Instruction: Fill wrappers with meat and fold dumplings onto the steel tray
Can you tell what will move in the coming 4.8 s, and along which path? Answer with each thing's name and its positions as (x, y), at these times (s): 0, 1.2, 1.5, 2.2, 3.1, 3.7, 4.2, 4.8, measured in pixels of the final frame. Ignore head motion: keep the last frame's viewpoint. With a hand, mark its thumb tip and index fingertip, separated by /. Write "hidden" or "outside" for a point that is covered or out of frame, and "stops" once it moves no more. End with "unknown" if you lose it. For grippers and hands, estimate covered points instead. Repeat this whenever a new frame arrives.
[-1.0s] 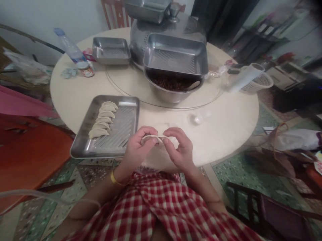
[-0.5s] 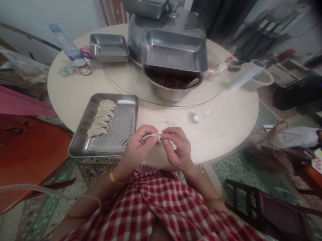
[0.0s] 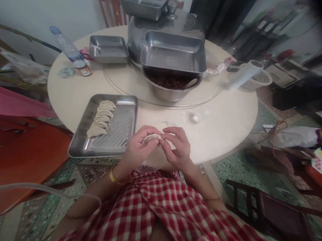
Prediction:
left hand: (156, 139)/(160, 136) (159, 137)/(160, 135) (151, 132)/(151, 131) (155, 137)/(154, 131) (155, 138)/(158, 135) stops
right hand: (163, 140)/(160, 139) (165, 137)/(162, 136) (162, 138)/(163, 131) (163, 139)/(164, 138) (167, 138)/(169, 138) (166, 139)/(166, 139) (168, 139)/(166, 137) (170, 137)/(167, 136)

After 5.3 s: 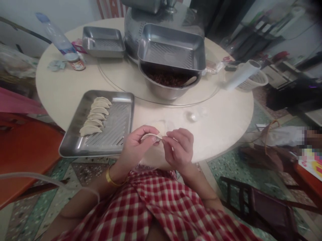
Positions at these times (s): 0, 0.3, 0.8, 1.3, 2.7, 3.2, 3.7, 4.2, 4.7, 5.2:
folded dumpling: (153, 137) (153, 137) (154, 136) (152, 136) (126, 138) (91, 142) stops
left hand: (154, 137)/(156, 134) (153, 136)/(156, 133) (154, 137)/(157, 132) (151, 136)/(152, 130) (121, 137)/(126, 130) (85, 142)/(91, 138) (85, 142)/(92, 140) (86, 143)/(82, 145) (86, 143)/(80, 145) (83, 141)/(79, 143)
right hand: (164, 141)/(161, 140) (161, 145)/(171, 124) (160, 140)/(158, 125) (157, 139)/(153, 127) (125, 145)/(130, 121) (95, 142)/(102, 143) (94, 140)/(101, 140) (96, 142)/(106, 143) (95, 142)/(106, 142) (93, 143)/(105, 144)

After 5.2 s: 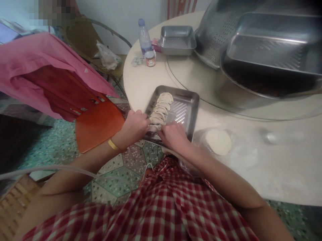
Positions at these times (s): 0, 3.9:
left hand: (150, 126)/(146, 127) (155, 127)/(156, 125)
right hand: (158, 130)/(162, 133) (267, 161)/(266, 153)

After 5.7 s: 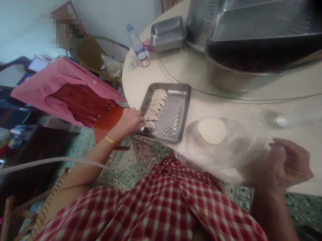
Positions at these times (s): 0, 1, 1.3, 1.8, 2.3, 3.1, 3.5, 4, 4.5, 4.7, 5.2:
round dumpling wrapper: (212, 130) (212, 130) (212, 130) (212, 130) (212, 130) (212, 130) (212, 130) (212, 130) (212, 129) (214, 128) (212, 121)
left hand: (146, 122)/(143, 124) (203, 157)/(204, 157) (206, 159)/(208, 157) (205, 155)/(207, 154) (207, 137)/(207, 136) (209, 138)/(206, 137) (206, 136)/(205, 136) (208, 135)/(205, 137) (210, 133)/(206, 137) (211, 131)/(208, 134) (212, 124)/(207, 125)
right hand: (275, 150)/(275, 139) (211, 142)/(211, 137) (213, 141)/(213, 139) (210, 139)/(211, 138) (211, 137)/(210, 136) (212, 137)/(212, 136) (221, 139)/(219, 137) (214, 139)/(211, 138) (215, 139)/(212, 138) (215, 138)/(212, 137) (218, 121)/(217, 122)

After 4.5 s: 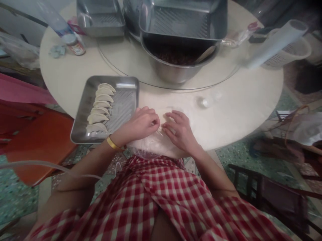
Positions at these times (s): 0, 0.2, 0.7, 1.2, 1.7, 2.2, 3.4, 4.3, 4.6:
round dumpling wrapper: (162, 119) (163, 118) (161, 112) (160, 99) (153, 110) (155, 113) (157, 112) stops
metal spoon: (206, 54) (206, 54) (206, 54) (206, 54) (206, 54) (206, 54) (197, 45) (203, 48) (196, 55)
left hand: (158, 124)/(157, 128) (159, 121)/(158, 125) (159, 115)/(156, 116) (144, 94)/(147, 86) (133, 97)/(160, 96) (135, 98)/(157, 94) (148, 96)/(160, 92) (153, 99)/(163, 95) (152, 98)/(162, 95)
right hand: (164, 128)/(162, 128) (163, 127)/(162, 127) (162, 112)/(163, 112) (161, 92)/(164, 95) (153, 122)/(152, 123) (166, 135)/(156, 132) (209, 34)/(204, 43) (207, 44)/(202, 55) (202, 46)/(197, 56)

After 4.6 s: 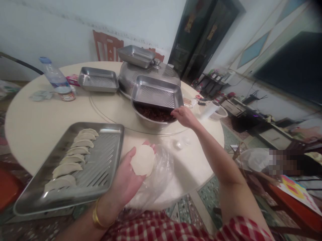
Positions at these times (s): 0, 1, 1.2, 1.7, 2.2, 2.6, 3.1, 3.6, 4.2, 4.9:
round dumpling wrapper: (143, 160) (141, 157) (143, 156) (143, 163) (145, 160) (145, 162) (143, 163) (143, 163) (145, 160) (152, 162)
metal spoon: (170, 116) (169, 110) (167, 117) (162, 149) (162, 152) (161, 154) (162, 150) (158, 153) (158, 168) (169, 147)
scoop of meat filling: hidden (158, 110) (154, 118) (142, 155) (143, 155) (144, 154) (146, 161) (144, 162) (144, 158) (154, 161)
left hand: (139, 148)/(147, 143) (135, 145)/(145, 140) (134, 145)/(148, 140) (132, 146)/(149, 145) (138, 146)/(151, 145) (147, 152)/(150, 148) (147, 157)/(149, 152) (133, 149)/(150, 148) (133, 146)/(149, 141) (153, 155)/(162, 150)
right hand: (172, 112)/(170, 117) (182, 105)/(180, 107) (182, 111)/(179, 114) (178, 144)/(174, 146) (183, 154)/(179, 154) (182, 157)/(176, 156) (187, 157)/(181, 156) (183, 160)/(177, 157) (169, 188)/(171, 190) (192, 147)/(187, 146)

